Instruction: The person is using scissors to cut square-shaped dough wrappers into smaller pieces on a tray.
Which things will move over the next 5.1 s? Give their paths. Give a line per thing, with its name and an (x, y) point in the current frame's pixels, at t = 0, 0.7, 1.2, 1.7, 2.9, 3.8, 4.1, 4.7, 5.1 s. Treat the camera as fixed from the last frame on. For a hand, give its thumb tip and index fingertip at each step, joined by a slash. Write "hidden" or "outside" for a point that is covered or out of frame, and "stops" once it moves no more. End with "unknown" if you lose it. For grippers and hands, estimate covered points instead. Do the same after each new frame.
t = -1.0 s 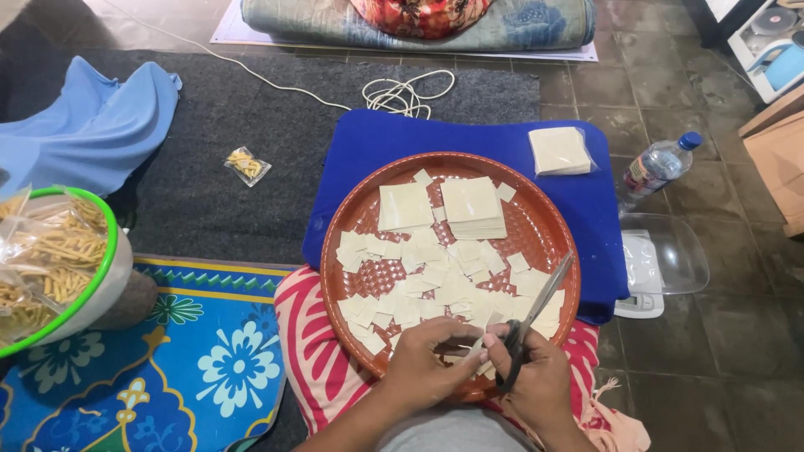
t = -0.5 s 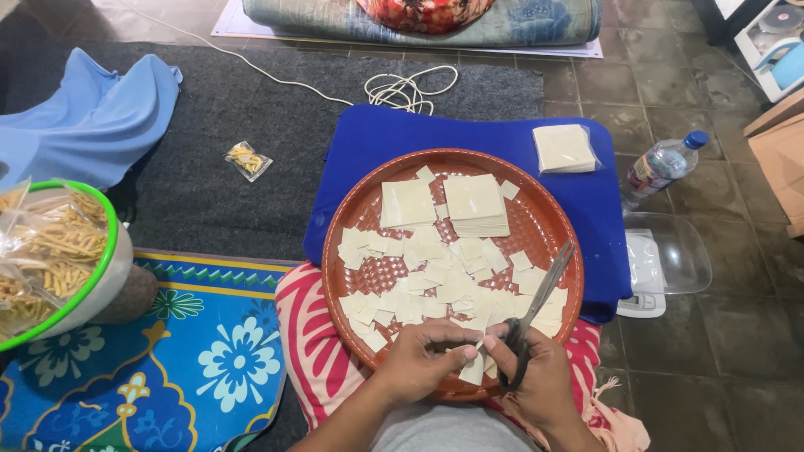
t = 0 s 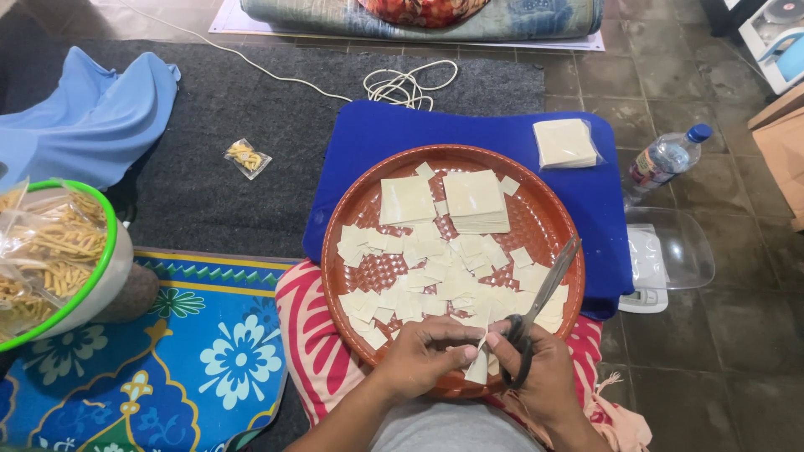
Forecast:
black-handled scissors: (529, 319) (593, 249) (603, 258) (592, 277) (574, 300) (575, 294) (577, 291) (572, 265) (576, 280)
square dough wrapper: (480, 353) (505, 270) (509, 266) (478, 291) (484, 317) (494, 323) (496, 320) (471, 297) (478, 307)
left hand: (474, 356)/(481, 338) (493, 296)/(497, 244) (500, 317)/(504, 258) (464, 278)/(467, 257) (496, 334)/(492, 299) (481, 332)/(497, 308) (476, 330)/(497, 307) (435, 280)/(442, 266) (452, 292)/(443, 279)
right hand: (493, 338)/(490, 336) (519, 268)/(523, 257) (522, 284)/(526, 266) (516, 280)/(524, 275) (509, 324)/(516, 304) (510, 321)/(518, 303) (513, 319)/(520, 303) (509, 287)/(514, 277) (510, 301)/(525, 294)

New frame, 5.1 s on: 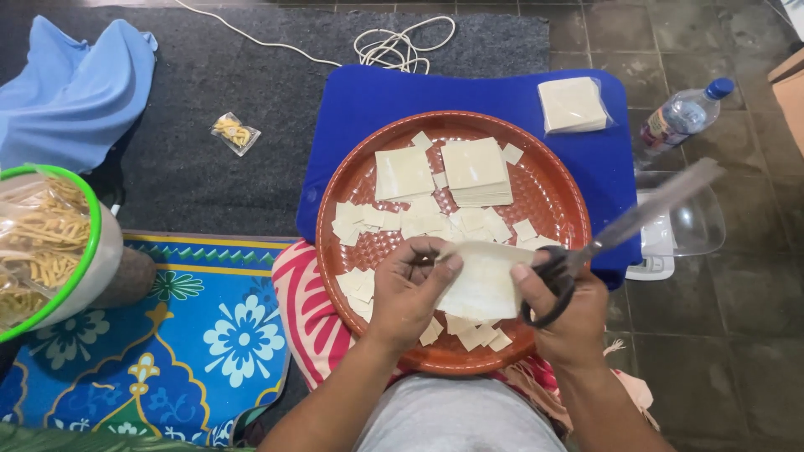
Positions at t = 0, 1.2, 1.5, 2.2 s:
black-handled scissors: (590, 250) (641, 297) (633, 322) (600, 306)
square dough wrapper: (484, 280) (490, 286) (487, 298) (492, 285)
left hand: (456, 266)/(446, 251) (464, 280)/(439, 243) (485, 311)/(498, 280) (494, 291)/(501, 269)
right hand: (517, 273)/(534, 265) (541, 291)/(552, 279) (535, 298)/(539, 290) (506, 310)/(515, 289)

